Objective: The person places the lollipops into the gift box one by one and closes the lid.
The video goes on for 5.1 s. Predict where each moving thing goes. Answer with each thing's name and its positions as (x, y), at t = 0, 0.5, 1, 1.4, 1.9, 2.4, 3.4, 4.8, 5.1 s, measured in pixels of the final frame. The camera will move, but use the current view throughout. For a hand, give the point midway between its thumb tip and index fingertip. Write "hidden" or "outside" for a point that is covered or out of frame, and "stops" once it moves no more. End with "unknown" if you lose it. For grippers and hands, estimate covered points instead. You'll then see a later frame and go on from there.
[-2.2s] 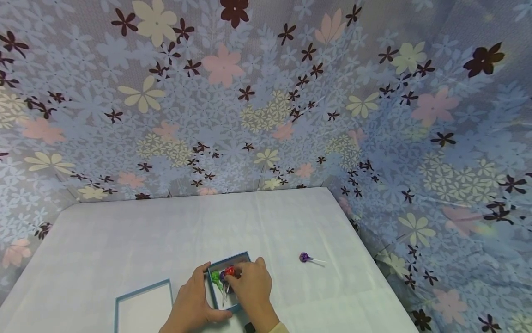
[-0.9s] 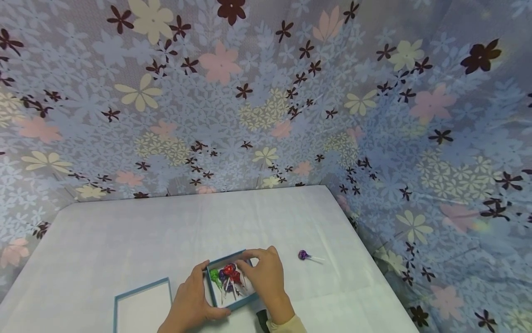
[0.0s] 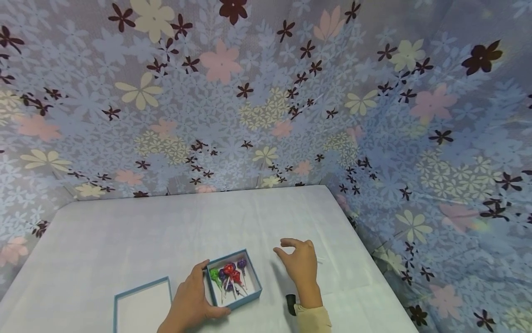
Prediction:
purple lollipop: (305, 254) (305, 254) (305, 254) (305, 254) (303, 253) (304, 253) (303, 254) (290, 247) (283, 247)
right hand: (284, 244) (302, 244) (306, 246) (307, 248) (308, 250) (308, 253) (308, 254) (295, 247) (288, 247)

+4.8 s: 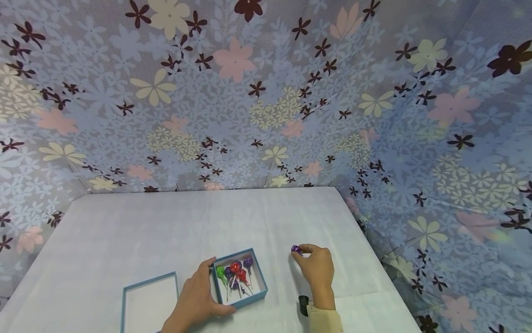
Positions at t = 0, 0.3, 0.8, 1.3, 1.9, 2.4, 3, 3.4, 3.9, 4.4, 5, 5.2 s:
purple lollipop: (298, 249) (291, 248) (277, 248) (269, 248) (255, 253) (249, 258) (240, 265) (239, 266) (235, 266) (229, 271) stops
right hand: (302, 249) (296, 248) (283, 248) (274, 248) (260, 252) (253, 257) (246, 264) (244, 265) (241, 266) (236, 272) stops

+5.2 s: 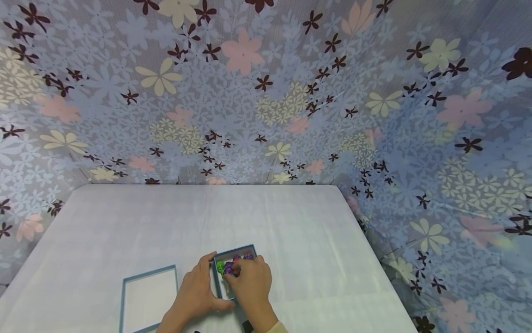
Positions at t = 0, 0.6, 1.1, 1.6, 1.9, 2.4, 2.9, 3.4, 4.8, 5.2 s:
blue gift box lid: (150, 299) (150, 299) (150, 299) (150, 299) (150, 299) (150, 299) (150, 299) (147, 301) (153, 299) (174, 285)
left hand: (232, 276) (232, 274) (232, 275) (233, 273) (232, 274) (202, 271) (148, 292) (147, 298) (151, 297) (171, 281)
right hand: (236, 271) (235, 272) (234, 272) (230, 264) (227, 264) (211, 266) (176, 291) (176, 291) (178, 288) (198, 275)

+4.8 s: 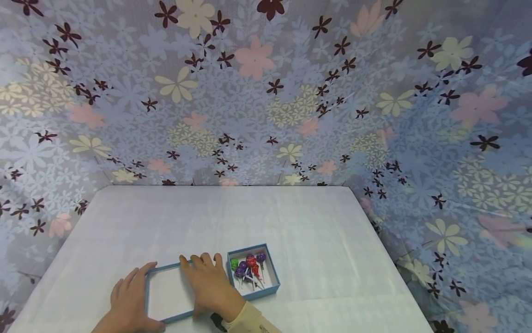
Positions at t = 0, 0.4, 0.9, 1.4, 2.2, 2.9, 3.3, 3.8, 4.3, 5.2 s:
blue gift box lid: (171, 293) (192, 280) (235, 286) (250, 270) (248, 266) (257, 273) stops
left hand: (170, 292) (188, 277) (220, 278) (235, 279) (235, 280) (240, 275) (240, 275) (244, 274) stops
right hand: (195, 284) (214, 271) (260, 257) (276, 242) (278, 245) (280, 266) (276, 267) (276, 263) stops

